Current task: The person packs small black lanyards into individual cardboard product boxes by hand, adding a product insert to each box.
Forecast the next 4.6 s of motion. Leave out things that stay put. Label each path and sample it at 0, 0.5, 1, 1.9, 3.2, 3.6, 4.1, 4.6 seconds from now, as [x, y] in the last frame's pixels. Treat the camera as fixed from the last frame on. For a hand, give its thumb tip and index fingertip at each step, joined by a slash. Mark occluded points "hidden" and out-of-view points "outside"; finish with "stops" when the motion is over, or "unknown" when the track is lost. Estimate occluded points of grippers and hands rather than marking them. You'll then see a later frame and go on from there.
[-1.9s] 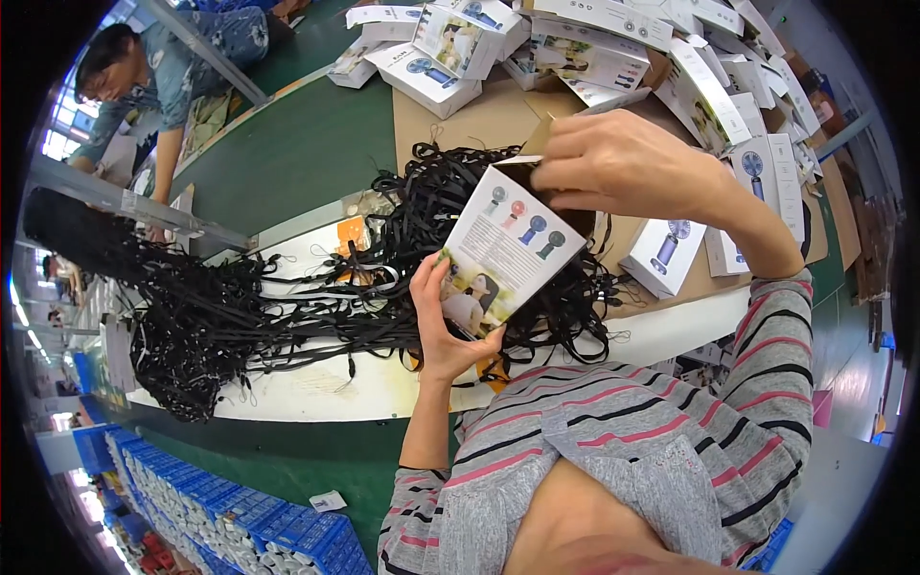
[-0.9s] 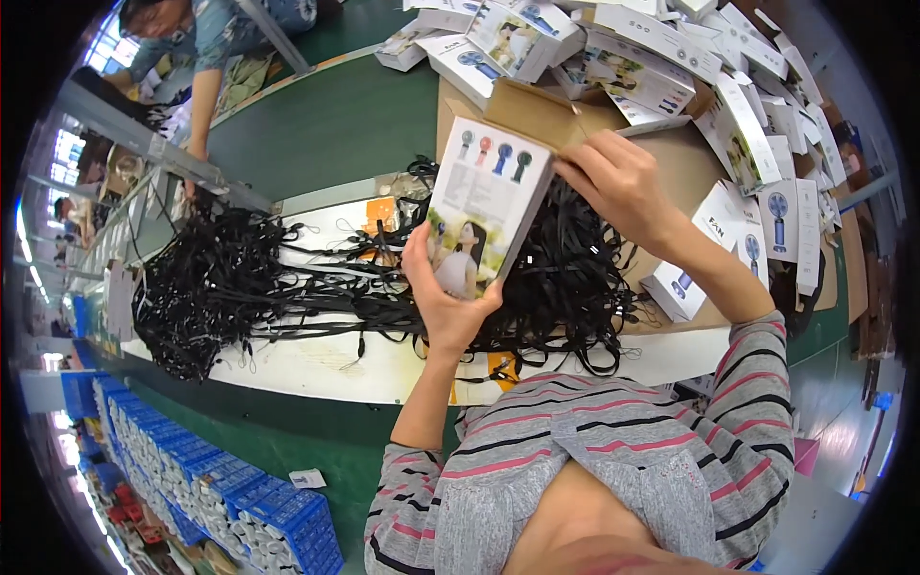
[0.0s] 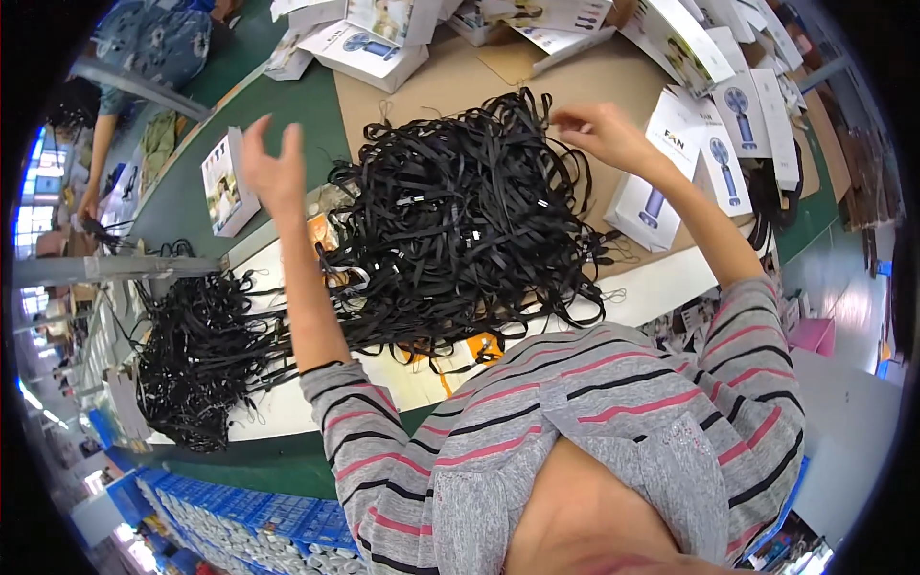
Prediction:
white fan product box: [655, 175] [655, 175] [655, 175] [655, 175] [604, 214] [545, 247] [568, 312] [538, 266]
black lanyard: hidden [502, 120] [658, 140] [565, 94] [774, 121] [663, 99] [623, 237] [519, 233]
left hand: [295, 126]/[268, 118] [436, 87]/[450, 74] [496, 50]/[519, 77] [610, 45]/[578, 39] [530, 233]/[568, 187] [462, 283]/[522, 233] [501, 390]/[539, 315] [533, 329]/[515, 272]
right hand: [565, 135]/[554, 120] [516, 126]/[529, 109] unknown

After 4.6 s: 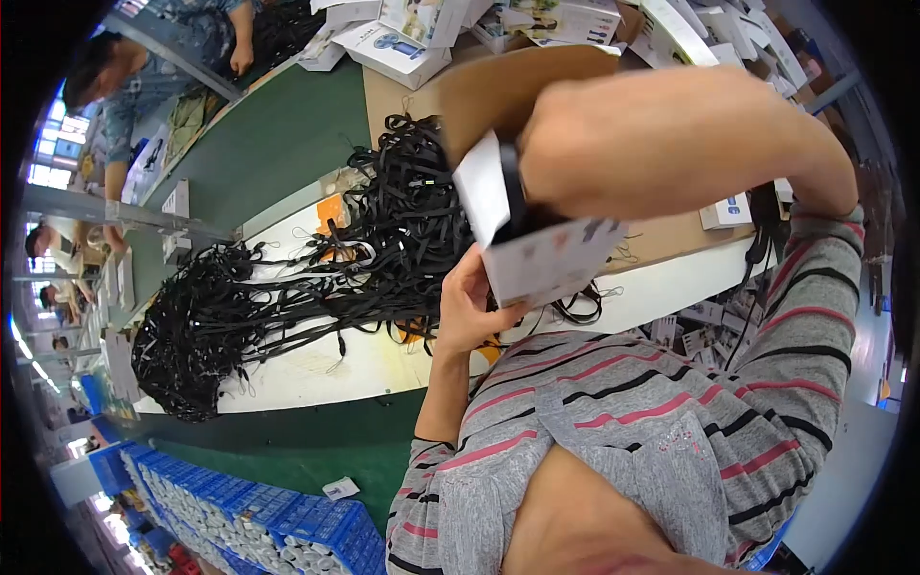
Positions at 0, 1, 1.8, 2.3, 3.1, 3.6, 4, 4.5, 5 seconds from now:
white fan product box: [535, 244] [510, 202] [412, 178] [419, 150] [383, 200] [426, 171] [451, 121] [256, 128] [182, 192]
black lanyard: hidden hidden hidden hidden hidden hidden hidden [540, 109] [491, 61]
left hand: [526, 308]/[514, 252] [514, 281]/[490, 234] [418, 212]/[354, 181] [405, 154]/[396, 134] [411, 146]/[402, 114] [471, 169]/[448, 121] [499, 175]/[442, 112] [245, 155]/[246, 152] [387, 52]/[386, 36]
right hand: [597, 197]/[594, 184] [541, 147]/[536, 120] [522, 107]/[522, 101] [508, 132]/[520, 127] [526, 77]/[506, 50] [489, 156]/[508, 54] [487, 125]/[521, 43] [543, 117]/[546, 113] [495, 48]/[492, 57]

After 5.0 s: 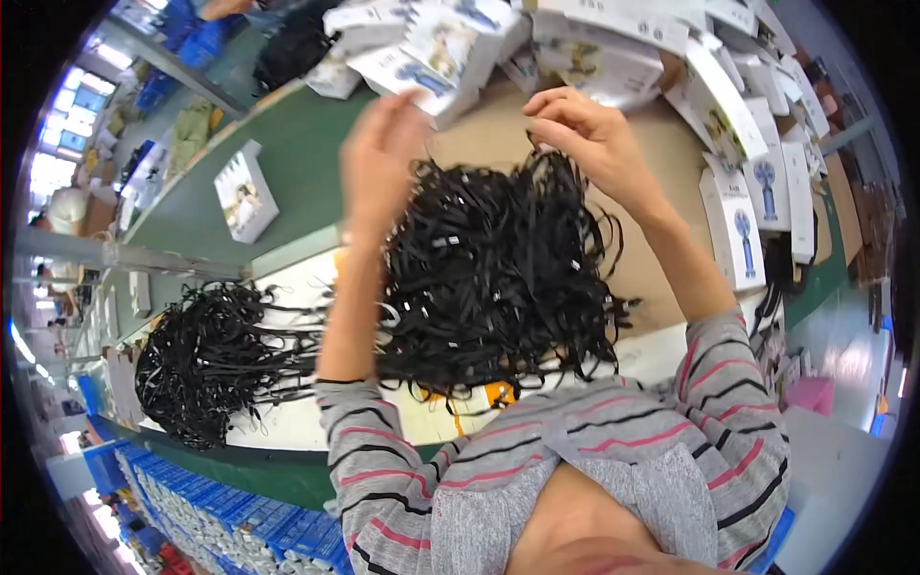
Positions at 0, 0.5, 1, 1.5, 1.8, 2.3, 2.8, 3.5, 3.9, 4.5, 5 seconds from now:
white fan product box: [460, 36] [460, 36] [460, 36] [451, 45] [456, 39] [390, 221] [471, 309] [498, 309] [485, 376] [515, 389] [521, 339]
black lanyard: [536, 141] [647, 118] [637, 94] [567, 121] [592, 165] [568, 187] [559, 192] [601, 207] [551, 276] [543, 230] [607, 210]
left hand: [420, 117]/[418, 95] [550, 149]/[556, 197] [459, 54]/[473, 68] [500, 97]/[459, 54] [480, 68]/[445, 31] [328, 300]/[339, 262] [431, 350]/[417, 345] [414, 357]/[428, 347] [461, 290]/[425, 264] [439, 372]/[466, 342] [519, 350]/[486, 313]
right hand: [543, 128]/[536, 134] outside [734, 122]/[724, 144] [564, 100]/[581, 127] [594, 142]/[609, 166] [562, 164]/[562, 189] [550, 167]/[565, 200] [568, 183]/[587, 205] [511, 292]/[538, 277] [524, 269]/[517, 259] [579, 223]/[582, 232]

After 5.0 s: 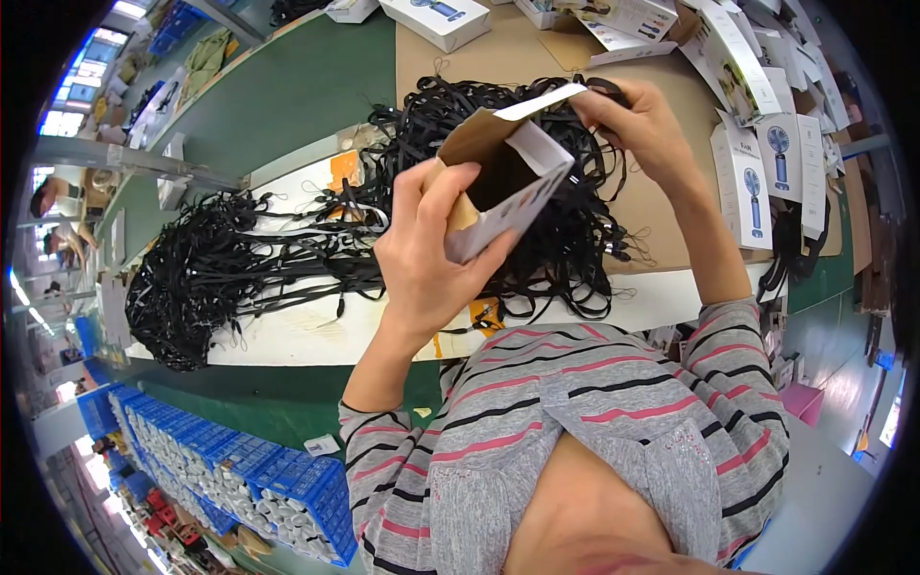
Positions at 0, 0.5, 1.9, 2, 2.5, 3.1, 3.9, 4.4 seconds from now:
white fan product box: [500, 180] [544, 178] [447, 180] [455, 182] [483, 219] [494, 219] [424, 212] [261, 100]
black lanyard: [607, 98] [577, 127] [585, 37] [584, 18] [510, 70] [613, 20] hidden hidden
left hand: [506, 233]/[468, 171] [534, 213]/[558, 169] [433, 119]/[394, 75] [444, 122]/[390, 77] [481, 240]/[468, 130] [494, 216]/[476, 144] [458, 245]/[402, 164] [260, 126]/[269, 122]
right hand: [577, 105]/[580, 120] [553, 154]/[568, 124] outside/[581, 35] outside/[578, 34] [493, 84]/[504, 101] outside [501, 177]/[484, 156] [545, 62]/[541, 59]

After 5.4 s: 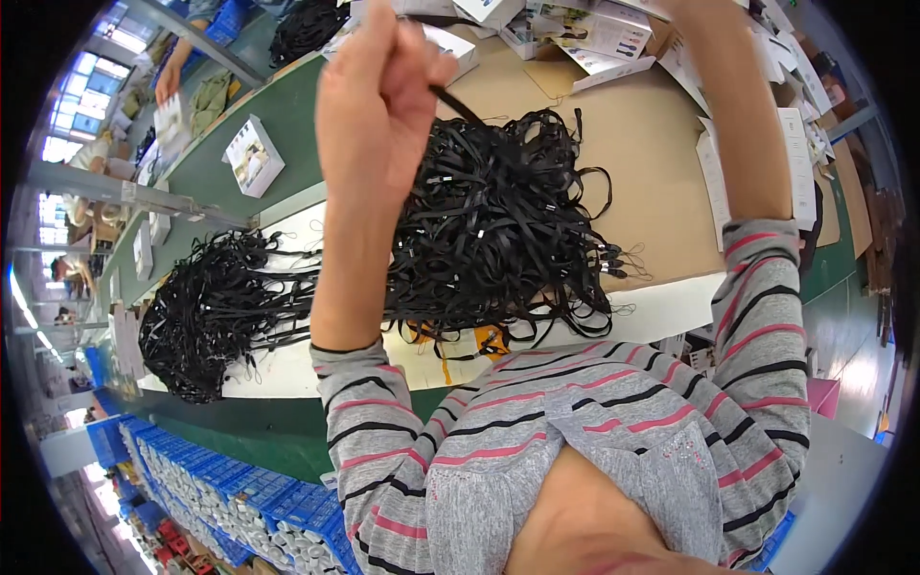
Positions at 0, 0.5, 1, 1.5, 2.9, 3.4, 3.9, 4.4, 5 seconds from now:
white fan product box: [451, 52] [451, 52] [411, 52] [401, 11] [464, 134] [471, 149] [446, 154] [416, 156] [417, 162]
black lanyard: [457, 106] [493, 11] [524, 85] [503, 102] [549, 127] [552, 150] [607, 72] hidden hidden
left hand: [377, 10]/[407, 53] [418, 42]/[422, 46] [405, 64]/[396, 77] [411, 91]/[386, 55] [405, 125]/[399, 111] [421, 173]/[441, 148] [407, 155]/[403, 104] [402, 153]/[399, 113] [413, 152]/[409, 120]

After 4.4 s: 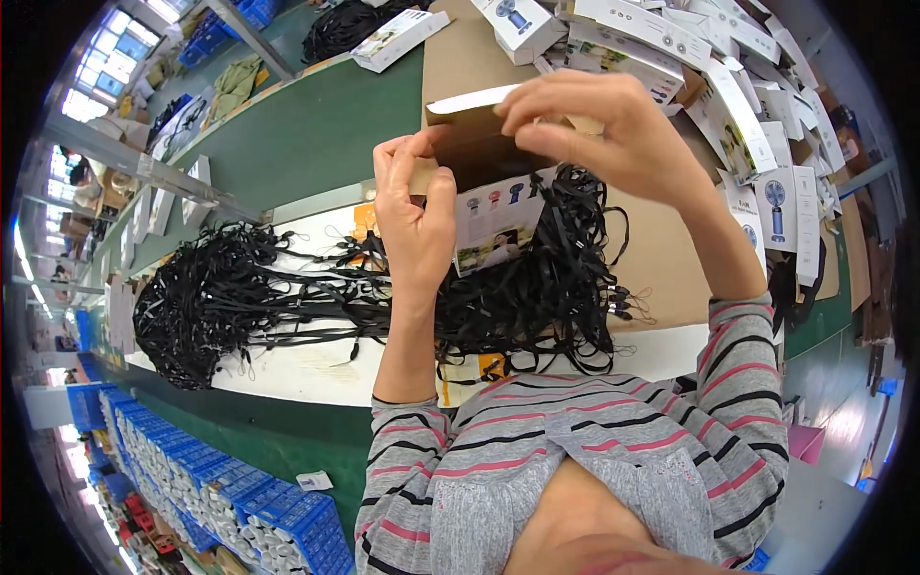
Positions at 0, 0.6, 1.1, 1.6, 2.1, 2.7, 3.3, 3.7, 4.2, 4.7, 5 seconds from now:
white fan product box: [492, 194] [490, 204] [465, 219] [473, 196] [361, 129] [312, 130] stops
white fan product box: [639, 108] [639, 108] [639, 108] [639, 108] [639, 108] [639, 108] [639, 108] [639, 108] [639, 108] [622, 111] [576, 141]
black lanyard: hidden hidden hidden hidden hidden [539, 143] [657, 97] [561, 142] [665, 202] [610, 148] [618, 108]
left hand: [444, 172]/[446, 131] [454, 174]/[455, 140] [454, 174]/[454, 140] [502, 201]/[434, 133] [336, 161]/[338, 165] [393, 113]/[387, 104] [580, 130]/[592, 167] [436, 39]/[458, 79] [601, 222]/[606, 223] [566, 220]/[568, 216] [589, 210]/[533, 147]
right hand: [524, 143]/[520, 122] [537, 153]/[537, 146] [541, 105]/[536, 106] [546, 194]/[539, 166] [575, 137]/[571, 130] [537, 141]/[551, 148] outside [604, 208]/[598, 223] [681, 119]/[682, 144] [611, 110]/[619, 112] [590, 110]/[597, 99]

